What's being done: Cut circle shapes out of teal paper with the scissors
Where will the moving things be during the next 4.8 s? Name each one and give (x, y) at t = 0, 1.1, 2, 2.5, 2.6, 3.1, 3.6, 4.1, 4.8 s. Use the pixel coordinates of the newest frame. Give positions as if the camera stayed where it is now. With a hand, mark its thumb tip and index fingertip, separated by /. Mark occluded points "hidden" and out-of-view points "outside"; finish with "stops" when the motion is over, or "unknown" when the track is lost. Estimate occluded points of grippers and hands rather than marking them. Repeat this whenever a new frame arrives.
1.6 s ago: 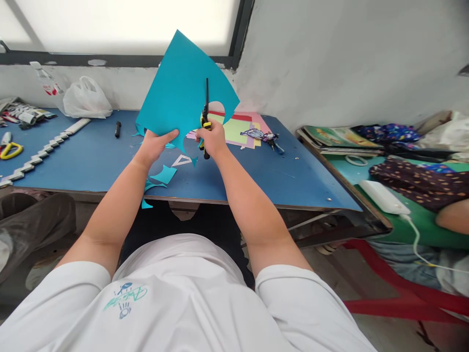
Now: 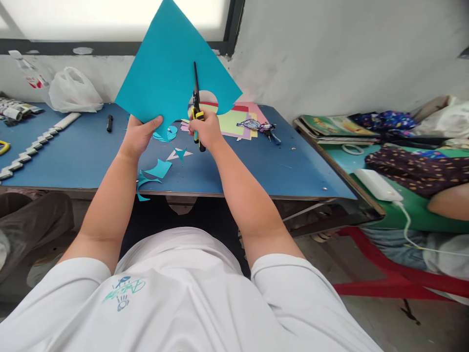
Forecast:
teal paper sheet: (174, 68) (165, 66) (172, 71) (172, 66) (171, 66) (173, 67) (172, 68) (167, 64) (170, 63)
left hand: (159, 123)/(155, 89) (152, 115)/(152, 95) (149, 112)/(156, 108) (150, 111)/(156, 111) (148, 110)/(155, 111) (149, 111)/(156, 110) (152, 114)/(157, 107) (143, 108)/(143, 123) (139, 106)/(144, 121)

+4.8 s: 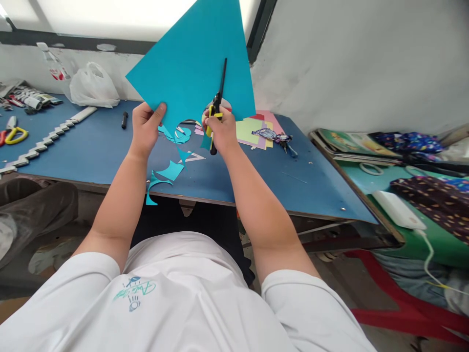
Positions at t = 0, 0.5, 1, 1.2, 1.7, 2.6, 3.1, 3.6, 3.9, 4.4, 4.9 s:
teal paper sheet: (196, 64) (199, 64) (194, 79) (196, 76) (196, 75) (196, 78) (196, 75) (195, 69) (195, 70) (194, 69) (191, 78)
left hand: (160, 105)/(161, 119) (165, 107)/(163, 123) (171, 116)/(163, 129) (176, 123)/(176, 113) (179, 125)/(179, 102) (176, 122)/(177, 108) (170, 121)/(173, 103) (171, 117)/(171, 91) (168, 113)/(174, 103) (164, 106)/(171, 105) (160, 102)/(169, 102)

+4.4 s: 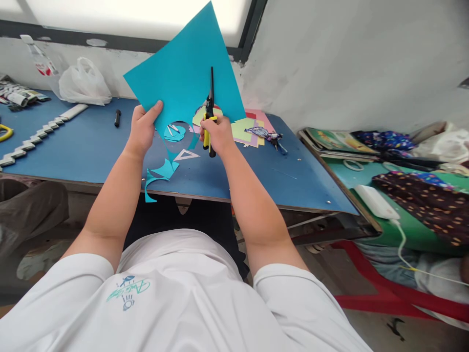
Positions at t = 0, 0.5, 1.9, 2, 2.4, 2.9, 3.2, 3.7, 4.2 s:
teal paper sheet: (188, 68) (185, 77) (185, 79) (186, 80) (183, 78) (180, 79) (179, 83) (195, 86) (169, 84)
black and yellow scissors: (210, 110) (209, 111) (207, 113) (208, 113) (207, 112) (205, 115) (204, 116) (202, 118) (196, 120)
left hand: (158, 104)/(166, 103) (154, 100)/(163, 101) (159, 92)/(159, 111) (160, 93)/(160, 112) (155, 91)/(156, 111) (151, 87)/(148, 114) (150, 91)/(140, 103) (200, 120)/(188, 140) (172, 99)/(180, 116)
right hand: (196, 118)/(203, 126) (193, 118)/(204, 128) (194, 121)/(202, 131) (194, 122)/(202, 130) (195, 124)/(202, 132) (194, 126)/(202, 133) (194, 127)/(201, 135) (191, 128)/(198, 136) (185, 130)/(194, 138)

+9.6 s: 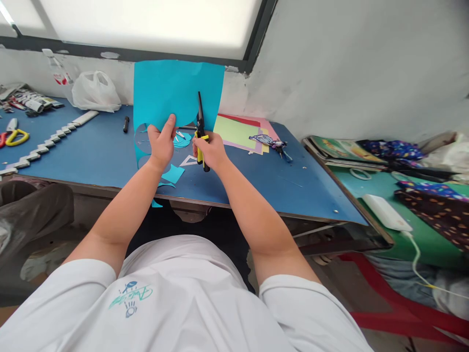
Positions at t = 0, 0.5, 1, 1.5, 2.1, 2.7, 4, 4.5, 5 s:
teal paper sheet: (177, 95) (176, 95) (196, 96) (202, 93) (184, 93) (177, 95) (181, 94) (182, 96) (180, 91)
left hand: (169, 114)/(158, 131) (165, 108)/(161, 129) (178, 119)/(174, 134) (185, 107)/(191, 132) (176, 107)/(179, 123) (181, 111)/(174, 119) (186, 117)/(177, 129) (181, 113)/(172, 128) (175, 113)/(167, 128)

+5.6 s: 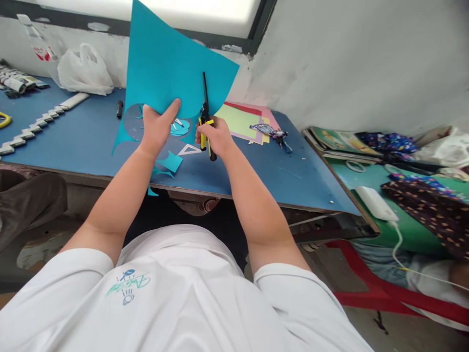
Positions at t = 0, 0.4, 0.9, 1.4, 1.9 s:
teal paper sheet: (176, 67) (176, 70) (178, 67) (180, 77) (179, 79)
left hand: (176, 97)/(168, 108) (179, 93)/(166, 113) (178, 90)/(161, 115) stops

